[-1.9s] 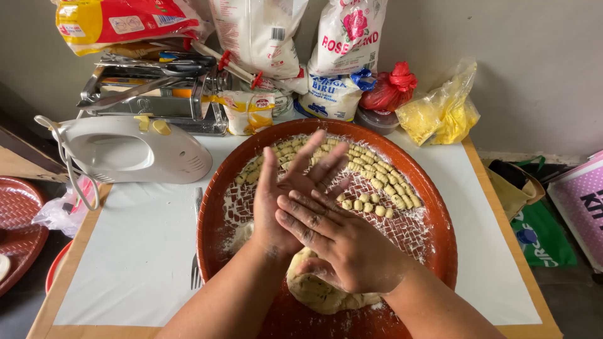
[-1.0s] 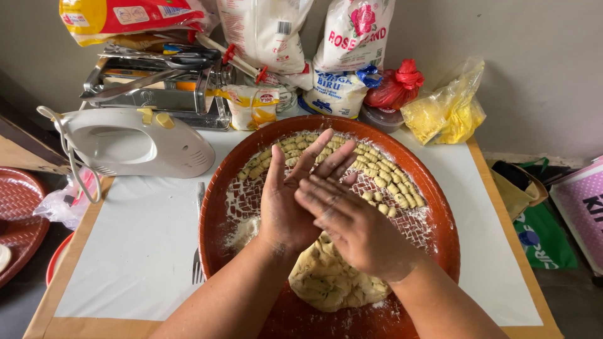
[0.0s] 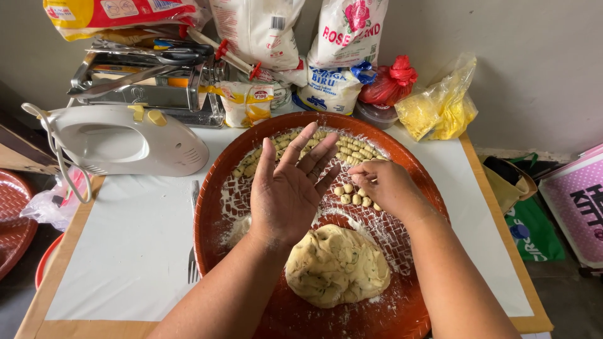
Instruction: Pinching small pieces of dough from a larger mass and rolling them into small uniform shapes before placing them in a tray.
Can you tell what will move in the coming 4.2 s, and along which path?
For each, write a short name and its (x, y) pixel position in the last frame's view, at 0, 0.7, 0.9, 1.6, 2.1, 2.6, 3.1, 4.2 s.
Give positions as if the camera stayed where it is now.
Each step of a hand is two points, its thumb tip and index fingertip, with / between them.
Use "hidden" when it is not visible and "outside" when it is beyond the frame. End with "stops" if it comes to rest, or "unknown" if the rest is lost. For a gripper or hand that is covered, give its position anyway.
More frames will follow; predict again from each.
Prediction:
small dough ball: hidden hidden hidden hidden (364, 244) (390, 245) (318, 215) hidden
left hand: (267, 140)/(315, 124) (269, 140)/(315, 126) (269, 141)/(315, 126) (269, 140)/(315, 126) (271, 141)/(316, 128) (272, 141)/(318, 128) (302, 150)/(349, 148) (245, 140)/(307, 113)
right hand: (356, 178)/(350, 173) (348, 267)/(343, 250) (350, 259)/(345, 249) (366, 246)/(354, 242) (362, 258)/(350, 250) (383, 255)/(381, 253) (318, 221)/(312, 208) (302, 255)/(288, 215)

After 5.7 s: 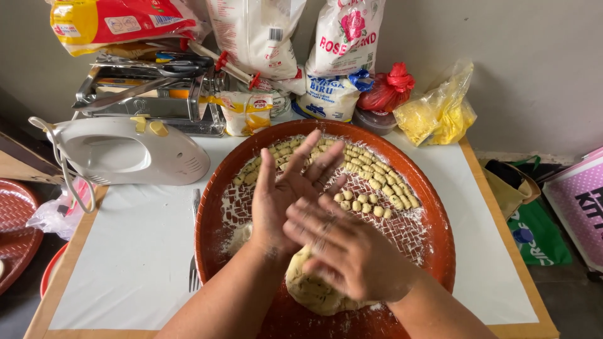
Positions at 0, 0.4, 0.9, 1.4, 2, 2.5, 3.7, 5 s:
small dough ball: hidden hidden hidden (308, 200) (305, 206) (331, 204) (354, 192) (354, 192)
left hand: (262, 151)/(318, 131) (254, 149)/(312, 128) (276, 155)/(338, 141) (259, 150)/(319, 133) (272, 151)/(326, 137) (270, 153)/(317, 139) (274, 152)/(317, 140) (279, 152)/(317, 141)
right hand: (304, 269)/(288, 230) (297, 274)/(284, 226) (295, 265)/(286, 212) (315, 237)/(308, 191) (343, 212)/(335, 184) (329, 217)/(328, 201) (368, 223)/(360, 214) (396, 233)/(384, 220)

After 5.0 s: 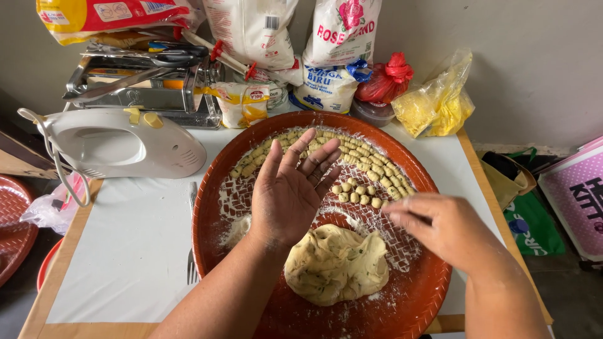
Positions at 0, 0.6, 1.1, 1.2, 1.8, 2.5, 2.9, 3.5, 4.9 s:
small dough ball: hidden hidden hidden hidden hidden hidden (396, 245) (444, 214) (354, 191)
left hand: (277, 141)/(315, 130) (267, 138)/(308, 124) (234, 130)/(282, 105) (234, 130)/(283, 103) (245, 135)/(292, 109) (279, 141)/(319, 126) (282, 143)/(321, 128) (294, 145)/(331, 134) (362, 195)/(358, 187)
right hand: (395, 222)/(383, 209) (365, 218)/(358, 235) (321, 202)/(308, 211) (322, 204)/(308, 212) (342, 236)/(324, 235) (384, 262)/(366, 241) (390, 255)/(383, 246) (459, 233)/(438, 200) (369, 199)/(373, 191)

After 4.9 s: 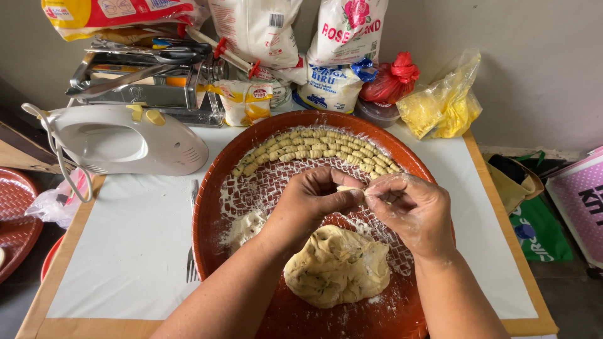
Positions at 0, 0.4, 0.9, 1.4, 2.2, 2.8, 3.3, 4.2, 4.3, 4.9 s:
small dough ball: (354, 192) (358, 197) (330, 170) (337, 170) (339, 169) (340, 150) stops
left hand: (363, 196)/(359, 188) (360, 202)/(360, 189) (342, 173)/(341, 164) (338, 174)/(340, 168) (336, 166)/(340, 154) (323, 153)/(319, 139) (340, 154)/(330, 123) (335, 155)/(332, 137) (337, 154)/(331, 136) (338, 155)/(336, 141)
right hand: (370, 200)/(374, 192) (381, 210)/(387, 198) (404, 204)/(397, 196) (351, 251)/(325, 257) (342, 172)/(342, 162) (347, 151)/(351, 150) (347, 160)/(354, 149) (344, 157)/(343, 156) (344, 157)/(340, 156) (346, 160)/(350, 153)

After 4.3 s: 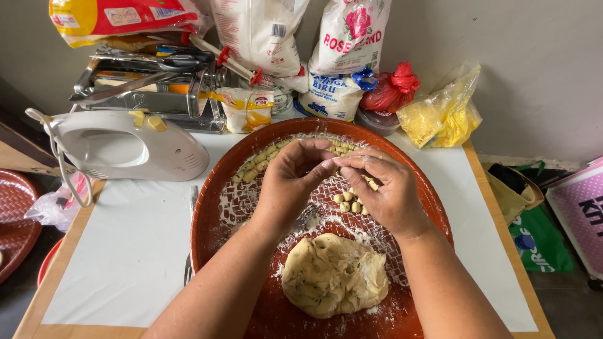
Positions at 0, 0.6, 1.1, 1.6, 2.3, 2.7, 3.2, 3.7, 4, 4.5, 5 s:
left hand: (335, 164)/(330, 145) (336, 164)/(334, 150) (340, 167)/(338, 148) (347, 175)/(344, 161) (336, 163)/(341, 162) (320, 149)/(343, 161) (336, 167)/(344, 160) (239, 131)/(302, 105) (247, 131)/(314, 112) (235, 134)/(294, 107) (250, 136)/(313, 117)
right hand: (342, 168)/(339, 166) (344, 170)/(348, 163) (348, 165)/(349, 158) (349, 167)/(344, 164) (349, 169)/(345, 162) (352, 162)/(350, 160) (342, 168)/(344, 162) (289, 226)/(274, 190) (302, 215)/(294, 169) (290, 243)/(272, 197) (286, 241)/(272, 187)

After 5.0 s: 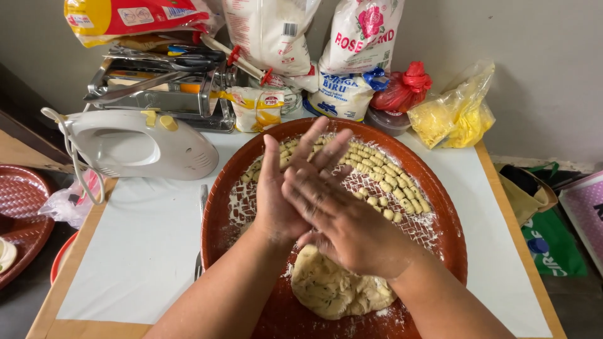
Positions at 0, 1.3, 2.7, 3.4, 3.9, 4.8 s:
small dough piece: hidden hidden hidden (408, 265) (452, 231) hidden
left hand: (263, 137)/(325, 118) (267, 139)/(326, 123) (280, 136)/(328, 122) (281, 136)/(328, 124) (290, 138)/(334, 126) (287, 143)/(346, 132)
right hand: (297, 242)/(284, 188) (321, 214)/(293, 192) (378, 263)/(373, 246) (405, 272)/(397, 264) (458, 239)/(448, 220) (304, 244)/(293, 197)

